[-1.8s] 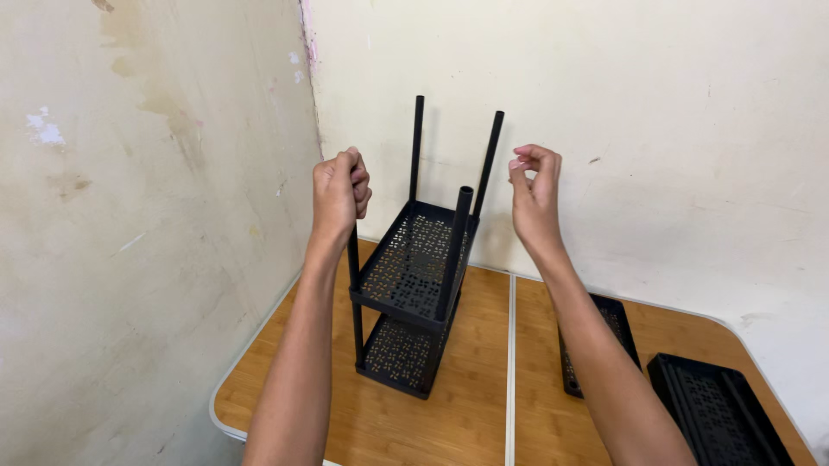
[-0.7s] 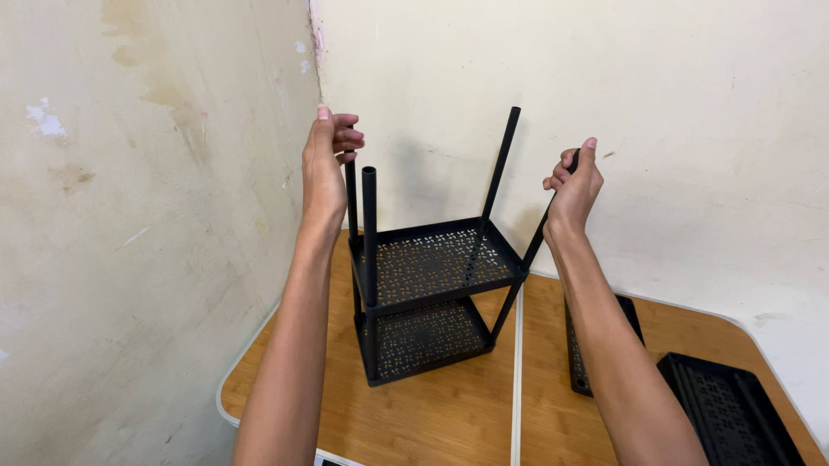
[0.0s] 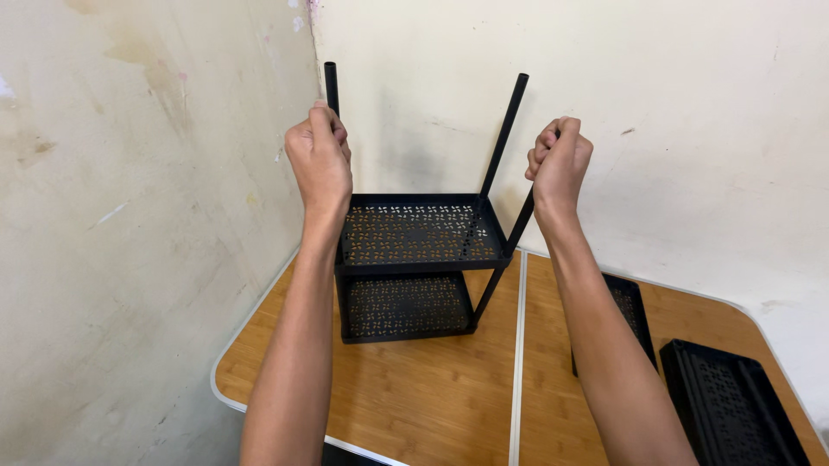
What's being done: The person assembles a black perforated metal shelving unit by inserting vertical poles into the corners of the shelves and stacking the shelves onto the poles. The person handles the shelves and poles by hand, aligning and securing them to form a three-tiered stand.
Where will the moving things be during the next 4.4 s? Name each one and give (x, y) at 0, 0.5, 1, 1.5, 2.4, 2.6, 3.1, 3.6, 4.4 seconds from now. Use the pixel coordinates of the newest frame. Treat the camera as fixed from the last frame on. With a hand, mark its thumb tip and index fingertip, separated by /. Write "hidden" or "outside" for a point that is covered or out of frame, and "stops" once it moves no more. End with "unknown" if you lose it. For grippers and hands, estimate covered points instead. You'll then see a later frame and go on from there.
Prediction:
black perforated shelf tray: (615, 325) (615, 325) (615, 325) (615, 325) (631, 326) (626, 327) (631, 304) (709, 179) outside
left hand: (317, 101)/(335, 145) (330, 124)/(342, 154) (348, 173)/(348, 209) (469, 188)/(440, 156) (598, 290)/(598, 264) (599, 294)/(588, 269) (600, 276)/(591, 273) (643, 165)/(621, 129) outside
right hand: (569, 118)/(554, 149) (541, 142)/(521, 153) (511, 193)/(515, 226) (568, 199)/(556, 193) (658, 327)/(666, 309) (656, 339)/(659, 314) (663, 312)/(661, 289) (721, 192)/(712, 166) outside

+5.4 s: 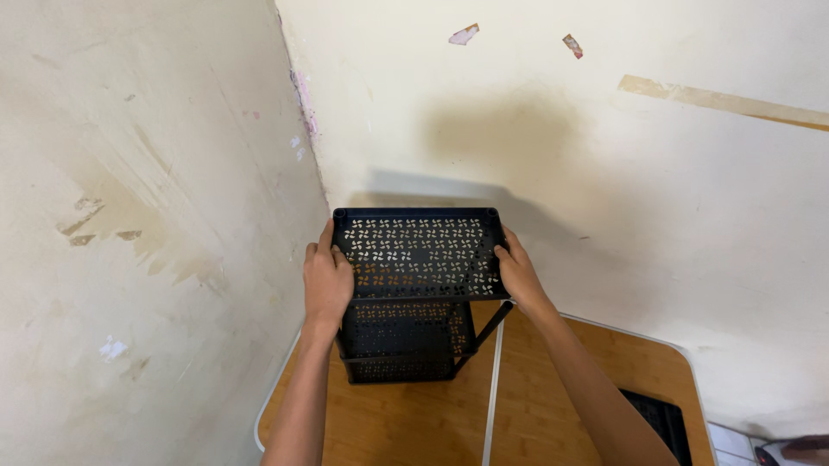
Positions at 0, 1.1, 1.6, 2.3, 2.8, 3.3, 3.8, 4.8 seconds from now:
black perforated shelf tray: (418, 255) (382, 225) (389, 234) (388, 234) (388, 233) (388, 239) (387, 236) (395, 248)
left hand: (332, 250)/(326, 219) (305, 237)/(291, 206) (305, 239)/(295, 219) (312, 241)/(295, 222) (302, 248)/(289, 232) (323, 282)/(338, 292) (320, 270)/(291, 264) (445, 271)/(433, 232)
right hand: (498, 246)/(497, 224) (452, 203)/(448, 184) (456, 201)/(446, 191) (459, 197)/(448, 190) (469, 205)/(453, 196) (462, 237)/(460, 206) (475, 232)/(458, 213) (462, 193)/(449, 204)

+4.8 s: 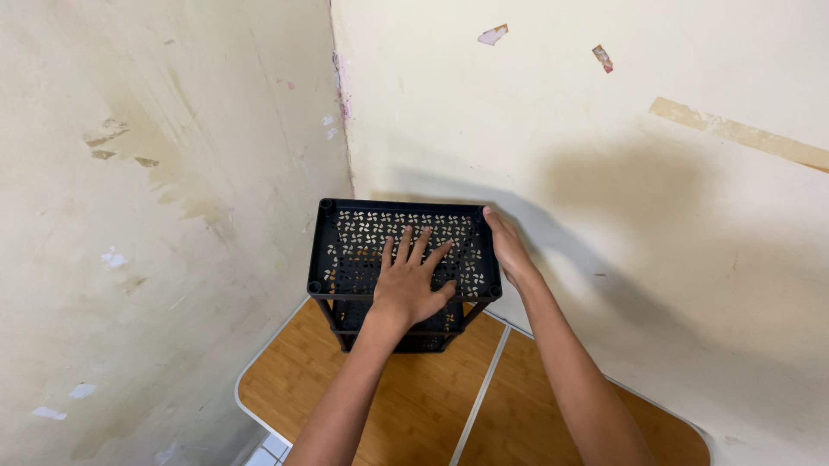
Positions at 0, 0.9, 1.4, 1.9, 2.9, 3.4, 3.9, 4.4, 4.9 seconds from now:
black perforated shelf tray: (405, 251) (407, 253) (410, 254) (405, 259) (409, 259) (411, 262) (416, 241) stops
left hand: (453, 284)/(448, 241) (337, 204)/(322, 193) (325, 206)/(327, 210) (317, 210)/(327, 205) (326, 209)/(321, 208) (353, 186)/(343, 205) (359, 176)/(353, 192) (360, 175)/(354, 190) (366, 204)/(358, 194)
right hand: (486, 207)/(473, 217) (481, 208)/(472, 196) (416, 219)/(413, 208) (415, 224)/(411, 212) (415, 229)/(410, 214) (413, 229)/(409, 213) (441, 228)/(458, 184) stops

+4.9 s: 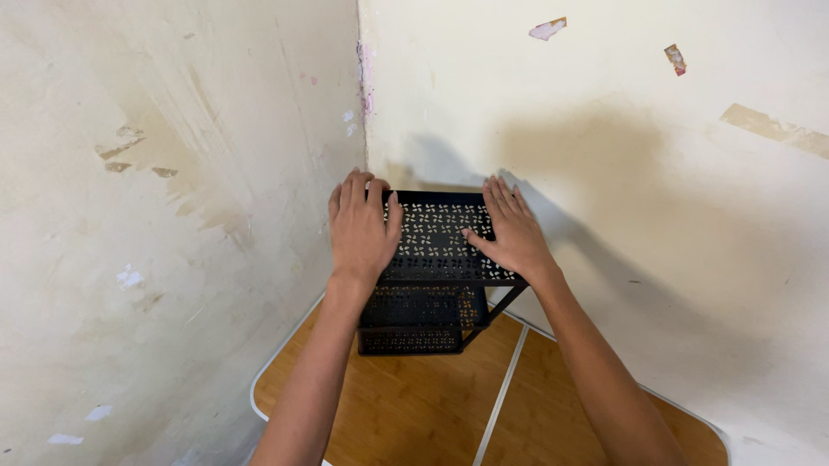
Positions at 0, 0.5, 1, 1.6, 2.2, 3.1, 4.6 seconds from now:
black two-tier rack with upright poles: (420, 300) (417, 302) (424, 301) (425, 305) (428, 324) (433, 336) (420, 335)
black perforated shelf tray: (440, 239) (434, 234) (439, 231) (442, 234) (449, 261) (442, 279) (435, 260)
left hand: (391, 203)/(383, 192) (339, 222)/(324, 214) (352, 250)/(359, 284) (353, 251)/(355, 283) (386, 213)/(367, 189) (445, 229)/(436, 226) (364, 256)/(334, 224)
right hand: (462, 232)/(488, 182) (547, 218)/(530, 202) (531, 254)/(513, 282) (533, 260)/(524, 292) (537, 296)/(519, 317) (525, 219)/(500, 224) (471, 235)/(503, 192)

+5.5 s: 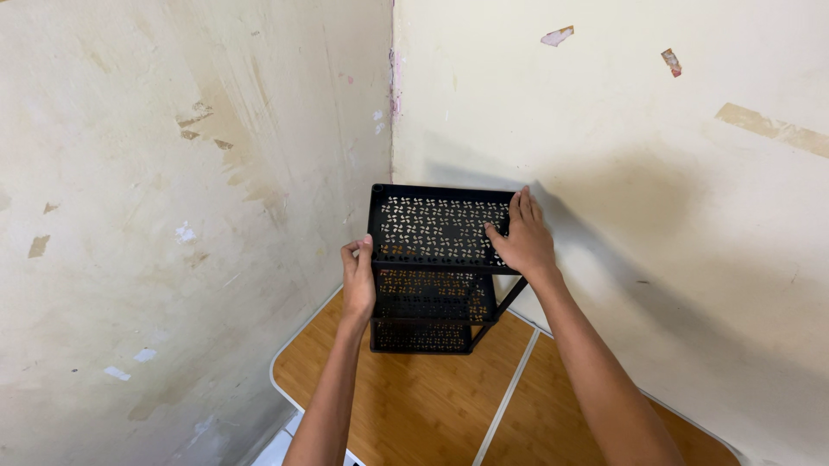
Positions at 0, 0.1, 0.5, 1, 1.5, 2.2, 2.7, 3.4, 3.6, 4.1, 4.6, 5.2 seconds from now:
black two-tier rack with upright poles: (433, 294) (434, 294) (433, 294) (434, 296) (434, 296) (441, 301) (437, 306) (437, 310) (437, 306) (439, 310) (436, 316) (433, 319)
black perforated shelf tray: (449, 230) (451, 230) (450, 232) (449, 232) (449, 234) (457, 239) (453, 250) (458, 256) (459, 256) (454, 255) stops
left hand: (363, 236)/(367, 241) (372, 240)/(374, 258) (373, 249)/(380, 276) (381, 224)/(351, 212) (419, 205)/(387, 170) (408, 167)/(387, 172) (410, 190)/(393, 210) (411, 193)/(393, 213) (411, 192)/(393, 210) (408, 196)/(390, 213) (384, 211)/(364, 193) (373, 276)/(389, 291)
right hand: (489, 226)/(519, 194) (489, 225)/(520, 193) (490, 227)/(519, 195) (494, 226)/(492, 196) (492, 228)/(496, 196) (480, 223)/(498, 184) (505, 193)/(499, 214) (495, 168)/(498, 171) (503, 170)/(507, 167) (493, 229)/(508, 204) (492, 234)/(509, 206) (533, 225)/(536, 211)

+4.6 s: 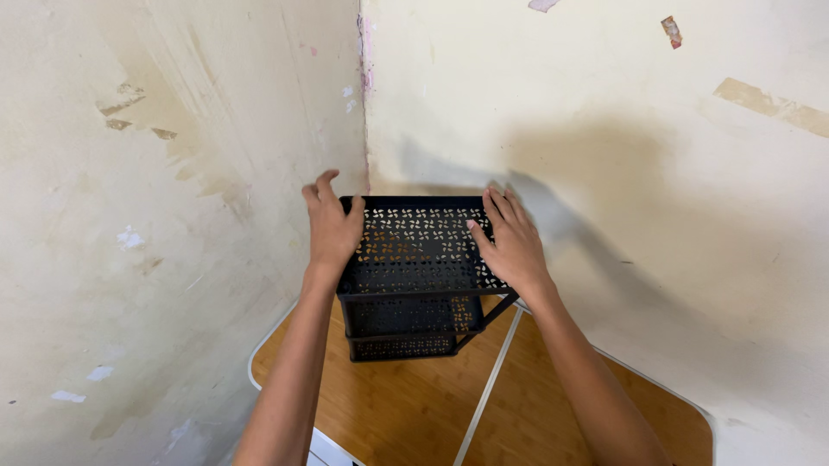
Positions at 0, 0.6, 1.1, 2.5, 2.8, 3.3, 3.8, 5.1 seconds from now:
black two-tier rack with upright poles: (413, 311) (410, 312) (393, 283) (401, 309) (414, 311) (465, 318) (478, 323) (469, 315)
black perforated shelf tray: (429, 246) (430, 245) (414, 213) (421, 252) (432, 259) (460, 235) (471, 225) (462, 224)
left hand: (356, 199)/(334, 178) (346, 268)/(365, 282) (331, 230)/(342, 256) (322, 236)/(319, 262) (332, 220)/(345, 231) (415, 230)/(385, 203) (449, 293)/(432, 280) (430, 284)/(432, 317)
right hand: (472, 221)/(490, 191) (514, 212)/(519, 196) (508, 238)/(480, 255) (492, 202)/(489, 201) (483, 248)/(470, 220) (515, 243)/(505, 212) (526, 232)/(516, 212) (530, 264)/(527, 298)

